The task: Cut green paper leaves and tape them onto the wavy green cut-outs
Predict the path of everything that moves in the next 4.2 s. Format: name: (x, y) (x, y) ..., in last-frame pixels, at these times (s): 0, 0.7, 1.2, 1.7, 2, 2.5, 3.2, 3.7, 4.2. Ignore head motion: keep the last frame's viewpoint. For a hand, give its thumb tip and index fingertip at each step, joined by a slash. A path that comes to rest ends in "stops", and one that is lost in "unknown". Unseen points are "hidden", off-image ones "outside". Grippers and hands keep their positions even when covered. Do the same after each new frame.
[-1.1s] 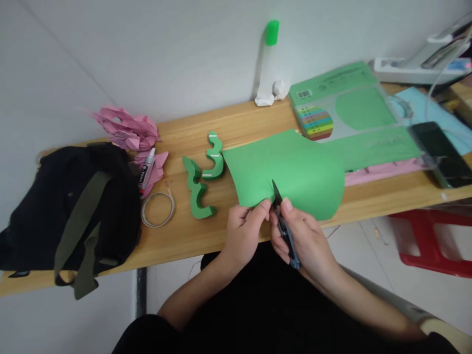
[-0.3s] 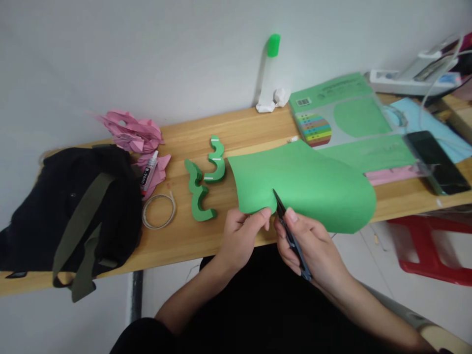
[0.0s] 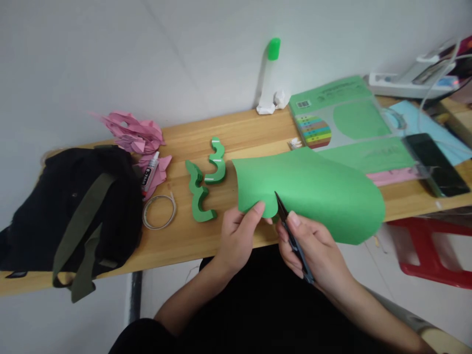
green paper sheet: (308, 191) (299, 195) (298, 190) (297, 197) (289, 193) (292, 197) (292, 199) (293, 206) (289, 214)
dark scissors: (291, 235) (294, 237) (292, 237) (295, 241) (296, 244) (298, 244) (297, 246) (302, 252) (301, 252)
left hand: (261, 203)/(269, 224) (266, 209)/(267, 235) (264, 209)/(265, 235) (263, 212)/(260, 239) (258, 208)/(262, 229) (264, 213)/(262, 236) (266, 215)/(261, 235) (269, 222)/(261, 242) (273, 230)/(270, 249)
right hand: (286, 212)/(282, 242) (291, 213)/(283, 245) (289, 215)/(283, 247) (289, 222)/(292, 257) (290, 227)/(296, 261) (291, 224)/(292, 258) (292, 225)/(294, 260) (295, 234)/(310, 271) (293, 235)/(305, 269)

